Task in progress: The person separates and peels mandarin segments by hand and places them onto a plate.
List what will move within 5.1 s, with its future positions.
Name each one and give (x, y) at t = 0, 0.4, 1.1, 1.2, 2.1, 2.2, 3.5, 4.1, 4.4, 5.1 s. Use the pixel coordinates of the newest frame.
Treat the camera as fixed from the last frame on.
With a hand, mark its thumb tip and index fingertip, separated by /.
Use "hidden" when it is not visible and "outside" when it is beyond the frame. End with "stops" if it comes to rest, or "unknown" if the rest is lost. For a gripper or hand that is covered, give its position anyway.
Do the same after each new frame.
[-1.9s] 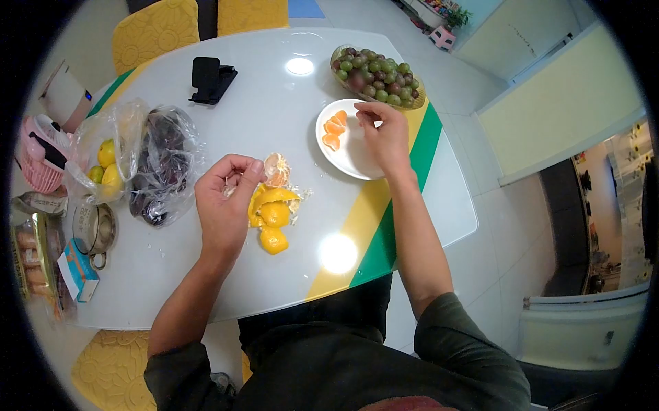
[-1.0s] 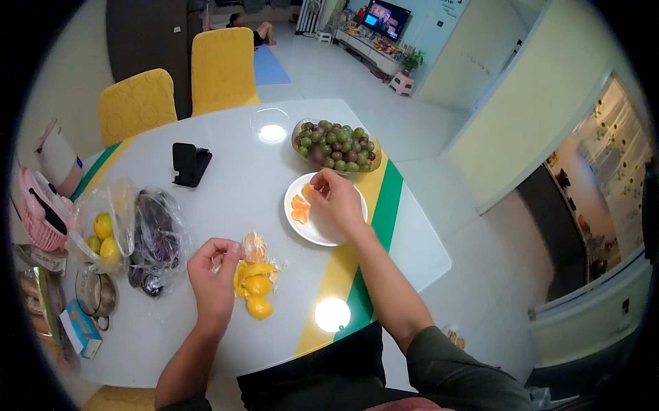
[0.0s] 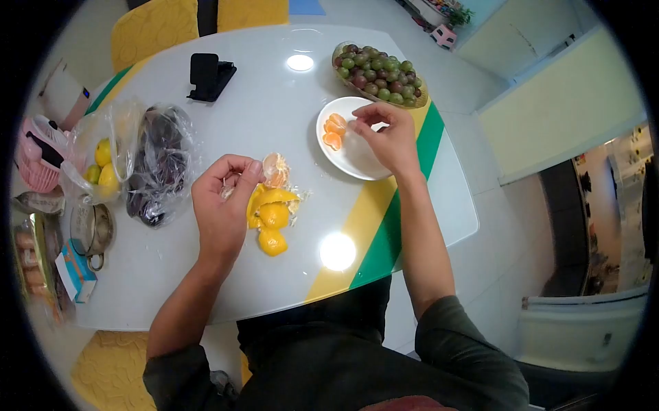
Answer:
right hand: (353, 126)/(355, 118) (339, 148)/(343, 135) (344, 134)/(347, 129) (344, 131)/(348, 126) (291, 180)/(286, 161) (292, 181)/(285, 162) (293, 186)/(294, 168) (299, 169)/(291, 161) (297, 171)/(288, 163) (296, 172)/(294, 165)

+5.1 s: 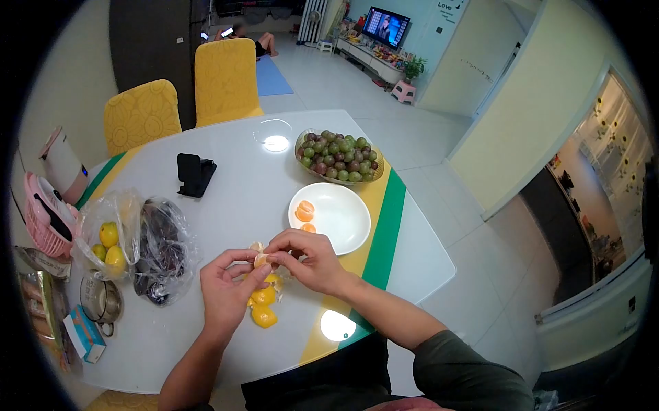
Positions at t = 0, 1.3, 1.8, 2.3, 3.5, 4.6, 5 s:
peeled mandarin segment: (257, 259) (246, 251) (255, 259) (256, 257) (255, 255) (258, 259) (256, 262)
left hand: (265, 267)/(259, 255) (249, 259)/(243, 244) (262, 270)/(253, 253) (263, 268)/(253, 255) (257, 265)/(254, 254) (260, 268)/(254, 254) (264, 271)/(256, 250)

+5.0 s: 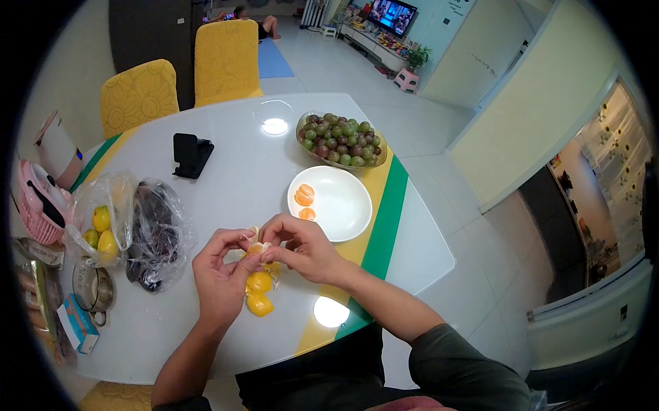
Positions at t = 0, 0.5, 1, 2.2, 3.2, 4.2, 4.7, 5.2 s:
peeled mandarin segment: (253, 249) (251, 245) (238, 248) (223, 261) stops
left hand: (261, 258)/(253, 236) (256, 250)/(252, 227) (242, 244)/(246, 231) (253, 246)/(249, 236) stops
right hand: (265, 255)/(270, 243) (266, 248)/(271, 237) (267, 247)/(266, 234) (264, 248)/(258, 235) (269, 245)/(271, 247) (268, 248)/(265, 241) (272, 247)/(271, 243) (271, 248)/(270, 244)

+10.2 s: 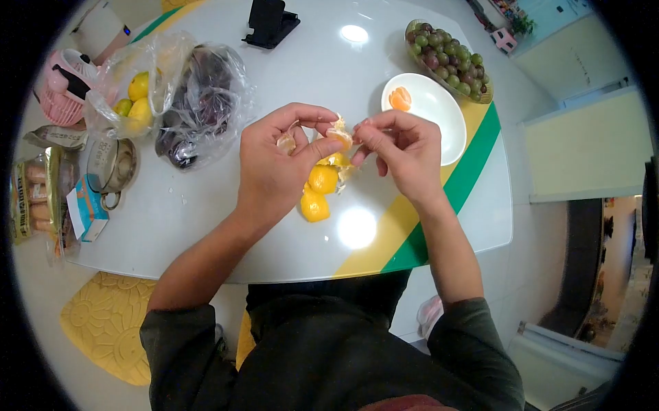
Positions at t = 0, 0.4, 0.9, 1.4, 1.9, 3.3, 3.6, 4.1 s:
peeled mandarin segment: (340, 139) (345, 138) (424, 102) (406, 110) stops
peeled mandarin segment: (286, 143) (288, 146) (285, 142) (287, 142) (304, 134) (335, 148) stops
left hand: (336, 144)/(334, 120) (337, 141)/(335, 120) (326, 128)/(325, 113) (328, 130)/(326, 114) (323, 147)/(334, 103) (339, 152)/(303, 63) (342, 153)/(303, 72) (346, 161)/(322, 86)
right hand: (360, 132)/(357, 130) (348, 147)/(346, 126) (429, 98)/(428, 95) (415, 116)/(413, 103) (426, 98)/(423, 83) (350, 150)/(345, 136) (355, 144)/(356, 141) (364, 133)/(364, 131)

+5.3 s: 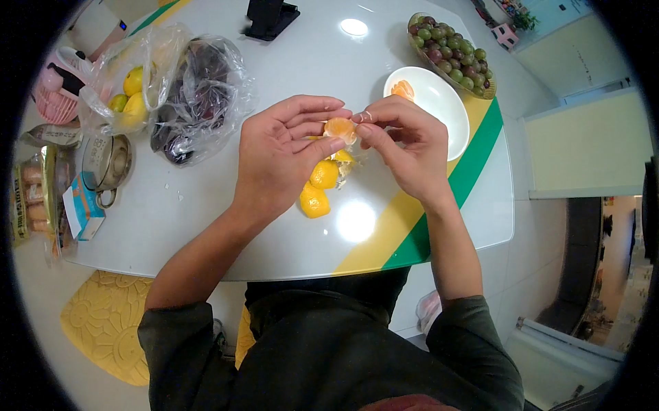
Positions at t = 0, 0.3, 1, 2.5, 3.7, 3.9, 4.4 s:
peeled mandarin segment: (341, 130) (340, 132) (343, 140) (311, 107) stops
left hand: (342, 144)/(337, 103) (341, 145)/(341, 120) (342, 146)/(342, 128) (321, 113)/(314, 99) (317, 113)/(311, 96) stops
right hand: (362, 129)/(359, 121) (359, 137)/(354, 125) (358, 135)/(361, 133) (359, 155)/(348, 135) (348, 160)/(348, 156) (352, 159)/(344, 153) (347, 163)/(344, 155)

